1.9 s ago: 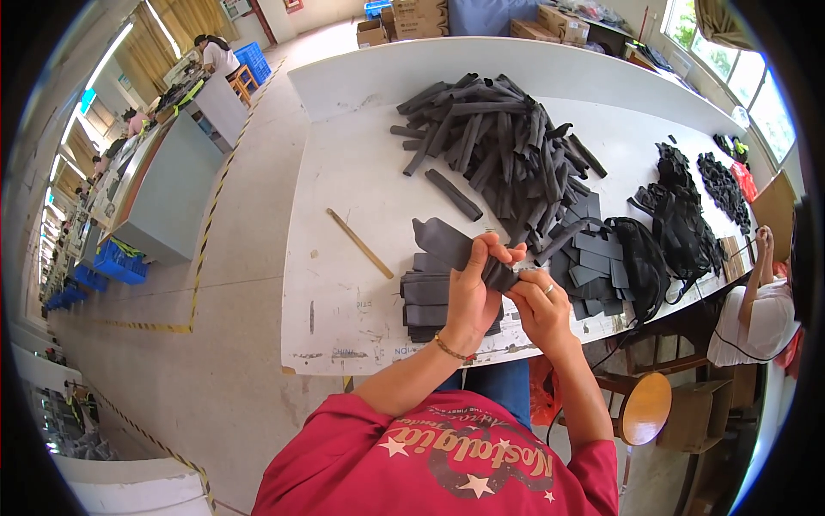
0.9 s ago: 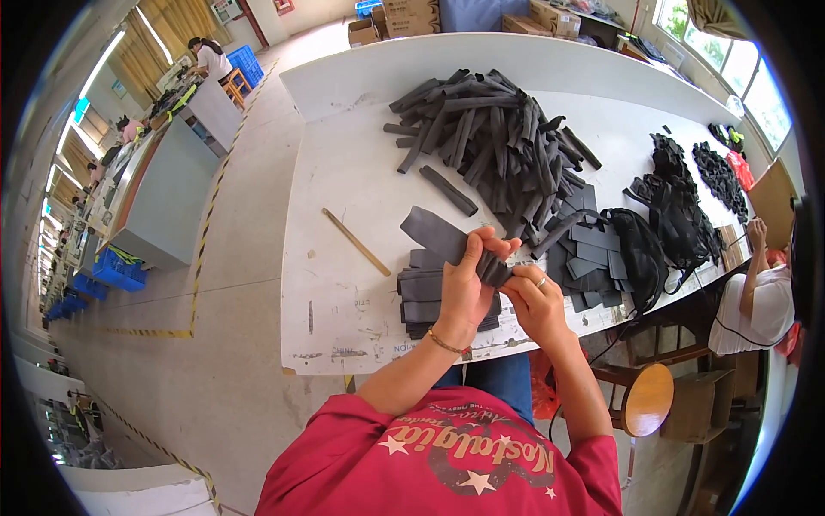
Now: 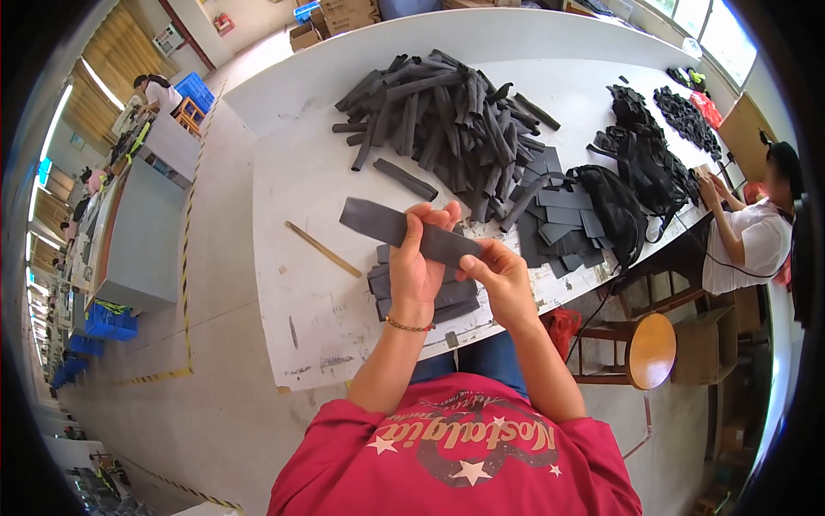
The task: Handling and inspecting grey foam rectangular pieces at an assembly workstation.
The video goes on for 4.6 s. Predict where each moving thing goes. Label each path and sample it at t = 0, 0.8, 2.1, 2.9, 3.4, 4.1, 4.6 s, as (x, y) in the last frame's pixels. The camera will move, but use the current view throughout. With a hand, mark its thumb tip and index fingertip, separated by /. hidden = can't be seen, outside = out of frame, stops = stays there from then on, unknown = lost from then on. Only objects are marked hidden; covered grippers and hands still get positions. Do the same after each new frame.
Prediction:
grey fabric sleeve with insert: (410, 232) (430, 237) (418, 241) (390, 252) stops
grey fabric sleeve: (405, 179) (405, 179) (405, 179) (382, 188) (402, 209) (428, 216) (402, 217)
flat grey foam rectangle: hidden hidden hidden (554, 206) (498, 243) (475, 240) (466, 250)
left hand: (408, 217)/(427, 206) (379, 224)/(382, 212) (392, 220)/(388, 219) (382, 195)/(382, 193) (404, 199)/(412, 200) (428, 207)/(426, 206) (451, 218)/(452, 200)
right hand: (471, 250)/(468, 245) (492, 251)/(495, 243) (470, 235)/(479, 231) (566, 215)/(565, 210) (501, 266)/(514, 252) (487, 249)/(488, 238) (461, 258)/(471, 231)

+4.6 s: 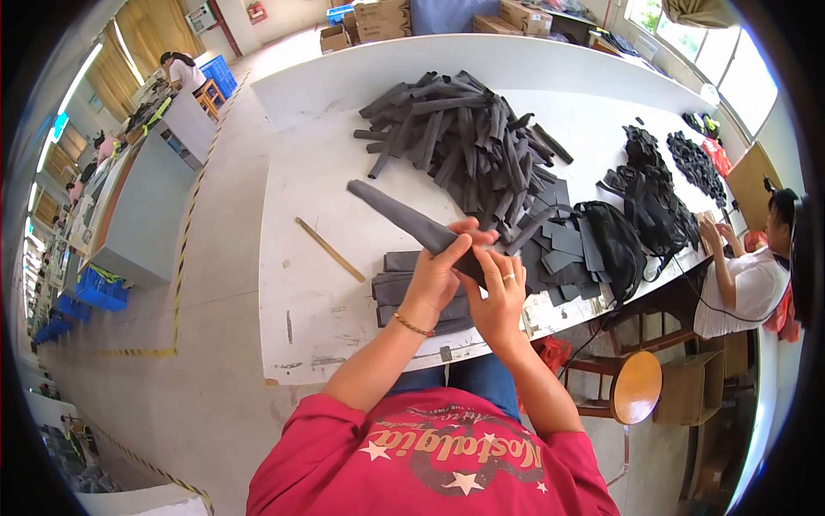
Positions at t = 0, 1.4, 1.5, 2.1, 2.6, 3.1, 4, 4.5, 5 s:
grey fabric sleeve: (419, 227) (411, 249) (411, 250) (405, 239) (411, 236) (427, 241) (421, 248) (432, 251) (432, 251)
grey fabric sleeve: (531, 231) (531, 231) (531, 231) (531, 231) (531, 231) (531, 231) (531, 231) (534, 226) (511, 252)
left hand: (464, 235)/(466, 219) (427, 238)/(452, 234) (430, 241)/(454, 237) (426, 225)/(450, 221) (402, 218)/(425, 209) (392, 216)/(395, 210) (393, 260)/(385, 253) (498, 230)/(495, 232) (493, 262)/(496, 254)
right hand: (467, 275)/(481, 250) (472, 288)/(480, 285) (470, 288)/(478, 284) (458, 271)/(467, 266) (458, 257)/(451, 253) (474, 261)/(478, 259) (458, 263)/(473, 249) (513, 256)/(519, 254) (540, 251)/(546, 243)

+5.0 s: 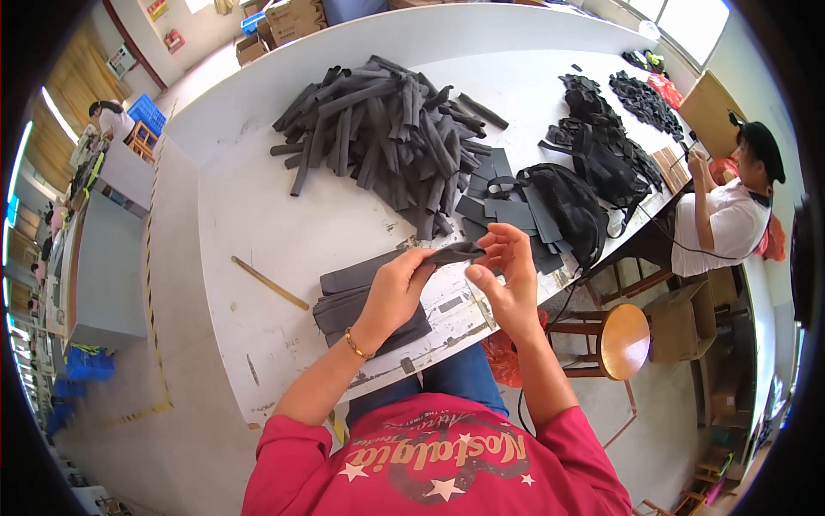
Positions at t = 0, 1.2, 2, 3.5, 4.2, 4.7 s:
grey fabric sleeve: (447, 254) (433, 310) (355, 250) (365, 262) (341, 264) (338, 270)
flat grey foam rectangle: hidden hidden (534, 201) (430, 290) (411, 297) hidden
left hand: (431, 266)/(434, 255) (419, 269)/(435, 253) (347, 254)/(364, 252) (371, 253)/(371, 247) (387, 263)/(390, 238) (372, 260)/(391, 252)
right hand: (480, 249)/(486, 237) (437, 284)/(434, 287) (536, 220)/(540, 218) (441, 302)/(434, 282) (407, 305)/(411, 281) (390, 300)/(391, 288)

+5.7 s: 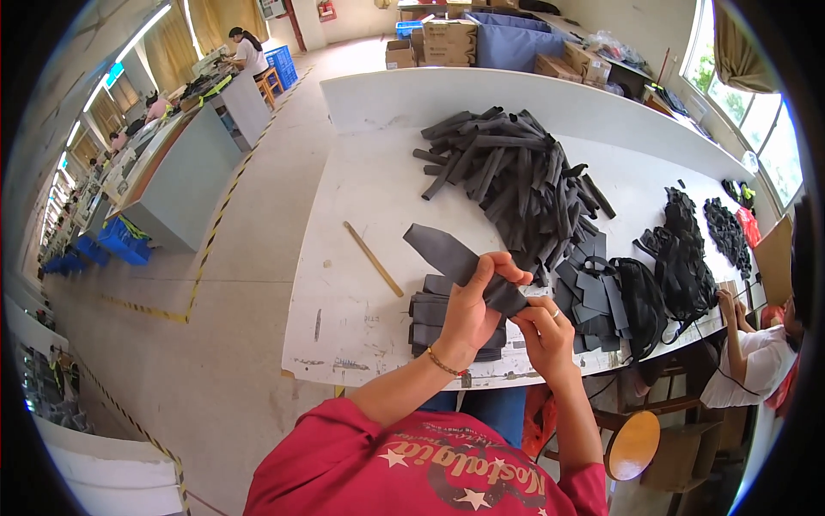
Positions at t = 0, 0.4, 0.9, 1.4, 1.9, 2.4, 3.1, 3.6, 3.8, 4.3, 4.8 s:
grey fabric sleeve: (465, 268) (462, 263) (465, 261) (533, 261) (529, 277) (516, 277) (501, 269) (508, 279) (483, 259) (460, 268) (444, 288)
left hand: (481, 259)/(505, 258) (483, 264)/(502, 260) (481, 259)/(504, 254) (488, 257)/(515, 248) (457, 264)/(468, 259) (459, 254)/(473, 248) (467, 254)/(485, 251) (458, 240)/(473, 238) (445, 235)/(448, 232) (441, 277)/(438, 273) (437, 192)/(429, 180)
right hand: (514, 319)/(523, 317) (510, 314)/(517, 310) (504, 309)/(512, 303) (520, 293)/(518, 288) (526, 307)/(531, 303) (521, 302)/(524, 299) (505, 305)/(510, 311) (541, 280)/(534, 286) (527, 258)/(526, 263) (502, 288)/(510, 287) (615, 312)/(617, 311)

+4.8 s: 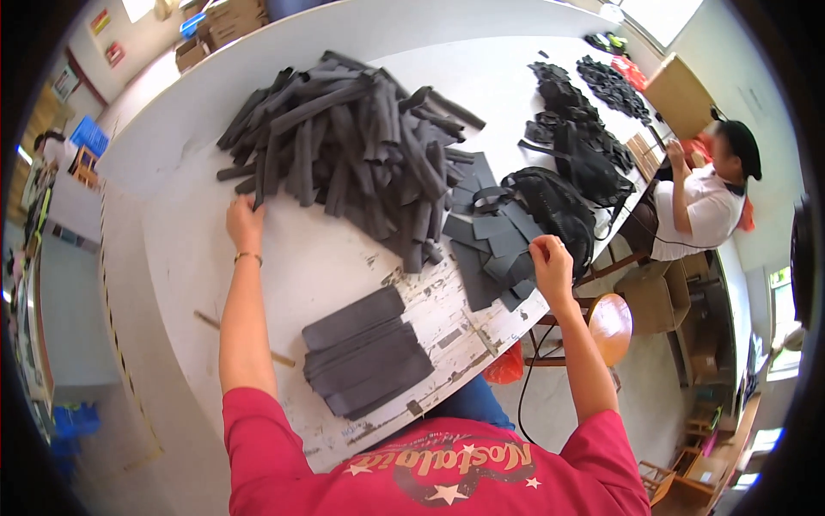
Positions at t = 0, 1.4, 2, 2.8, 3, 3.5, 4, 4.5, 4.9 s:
grey fabric sleeve: (260, 178) (325, 308) (343, 337) (352, 371) (340, 383) (341, 386) (342, 377) (331, 389) (346, 413)
flat grey foam rectangle: (522, 268) (440, 351) (434, 342) (428, 344) (418, 368) hidden hidden hidden hidden
left hand: (264, 207)/(249, 199) (339, 299)/(330, 281) (351, 304)/(358, 293) (387, 329)/(369, 310) (389, 338)/(396, 316) (355, 328)/(378, 313) (360, 325)/(390, 317) (335, 329)/(363, 309) (369, 365)/(392, 338)
right hand: (535, 246)/(537, 244) (436, 370)/(437, 336) (440, 351)/(439, 339) (428, 350)/(433, 332) (404, 361)/(421, 347) (407, 364)/(420, 351) (432, 363)/(442, 360) (419, 364)/(424, 360) (431, 369)/(437, 371)

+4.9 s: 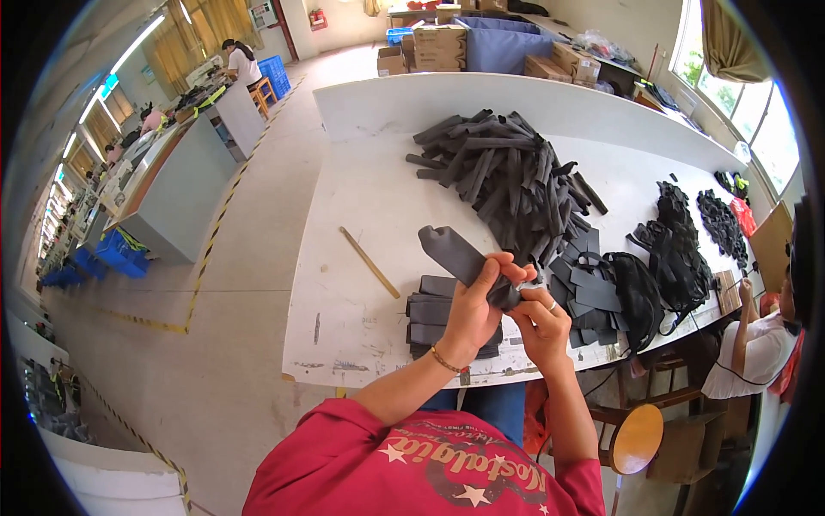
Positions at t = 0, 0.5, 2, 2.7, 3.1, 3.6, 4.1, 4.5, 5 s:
grey fabric sleeve: (468, 266) (470, 265) (475, 324) (478, 329) (497, 294) (505, 307) (499, 297) stops
left hand: (488, 261)/(507, 257) (491, 260)/(509, 256) (499, 296)/(503, 306) (497, 288)/(508, 304) (486, 271)/(498, 267) (487, 280)/(493, 274) (468, 267)/(477, 261) (464, 272)/(471, 268) (451, 265)/(457, 264)
right hand: (511, 313)/(517, 310) (506, 307)/(517, 300) (546, 273)/(548, 273) (544, 257)/(545, 275) (508, 293)/(510, 288) (508, 290)/(511, 282) (528, 309)/(532, 301) (528, 310)/(533, 305) (540, 307)/(541, 308)

